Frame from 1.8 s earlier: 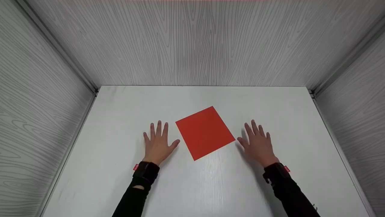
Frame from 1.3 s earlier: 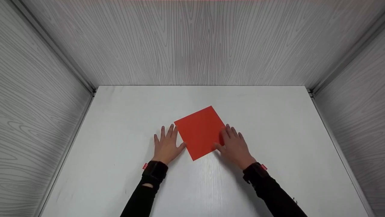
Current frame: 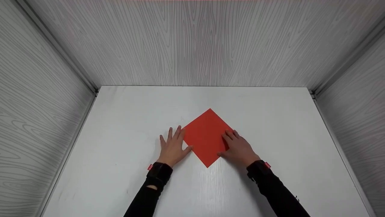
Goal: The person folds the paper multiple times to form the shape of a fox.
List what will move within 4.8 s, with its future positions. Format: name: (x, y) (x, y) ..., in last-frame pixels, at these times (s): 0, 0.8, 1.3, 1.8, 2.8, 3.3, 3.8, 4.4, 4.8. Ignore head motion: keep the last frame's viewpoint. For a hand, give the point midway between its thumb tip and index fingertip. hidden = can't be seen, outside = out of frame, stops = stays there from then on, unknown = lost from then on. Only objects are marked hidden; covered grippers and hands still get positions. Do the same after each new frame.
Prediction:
red origami paper: (208, 136) (212, 139) (212, 141) (213, 144) stops
left hand: (186, 135) (199, 141) (200, 144) (201, 149) (202, 152) stops
right hand: (218, 141) (220, 139) (220, 141) (221, 146) (220, 143) (213, 123) (211, 123) (208, 124) (212, 117)

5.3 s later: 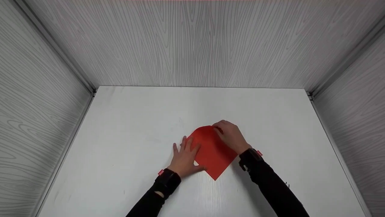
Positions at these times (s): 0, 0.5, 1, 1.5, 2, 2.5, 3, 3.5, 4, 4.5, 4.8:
right hand: (211, 126) (214, 136) (215, 145) (214, 152) (215, 156) (214, 158) (214, 157) (212, 149) stops

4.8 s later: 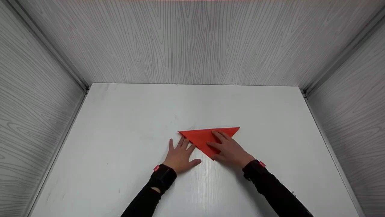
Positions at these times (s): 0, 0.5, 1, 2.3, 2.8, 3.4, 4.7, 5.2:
left hand: (197, 147) (197, 148) (190, 145) (203, 134) (202, 135) (201, 136) (178, 134) (194, 135)

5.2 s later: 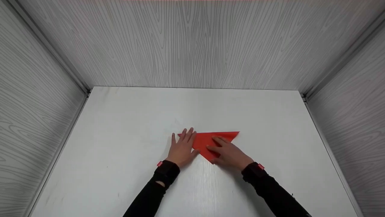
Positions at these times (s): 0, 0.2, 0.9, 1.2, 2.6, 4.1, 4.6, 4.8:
right hand: (207, 151) (207, 150) (208, 151) (208, 144) (207, 129) (240, 128) (234, 121) (219, 129)

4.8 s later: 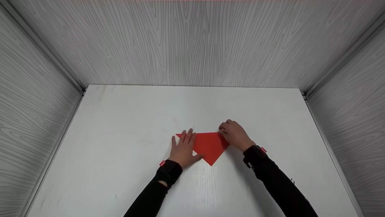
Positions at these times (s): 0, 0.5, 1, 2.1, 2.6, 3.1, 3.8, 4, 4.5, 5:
left hand: (197, 142) (198, 146) (197, 147) (197, 146) (197, 146) (204, 144) (207, 145) (206, 144) (195, 144) (184, 144)
right hand: (218, 128) (214, 136) (216, 136) (233, 131) (214, 136) stops

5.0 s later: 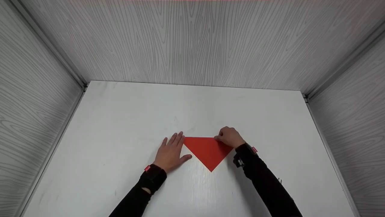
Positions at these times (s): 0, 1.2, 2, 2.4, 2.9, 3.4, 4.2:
left hand: (185, 143) (197, 142) (200, 146) (201, 146) (201, 145) (199, 132) (199, 133)
right hand: (216, 136) (216, 136) (216, 137) (223, 138) (222, 136) (224, 133) (225, 132)

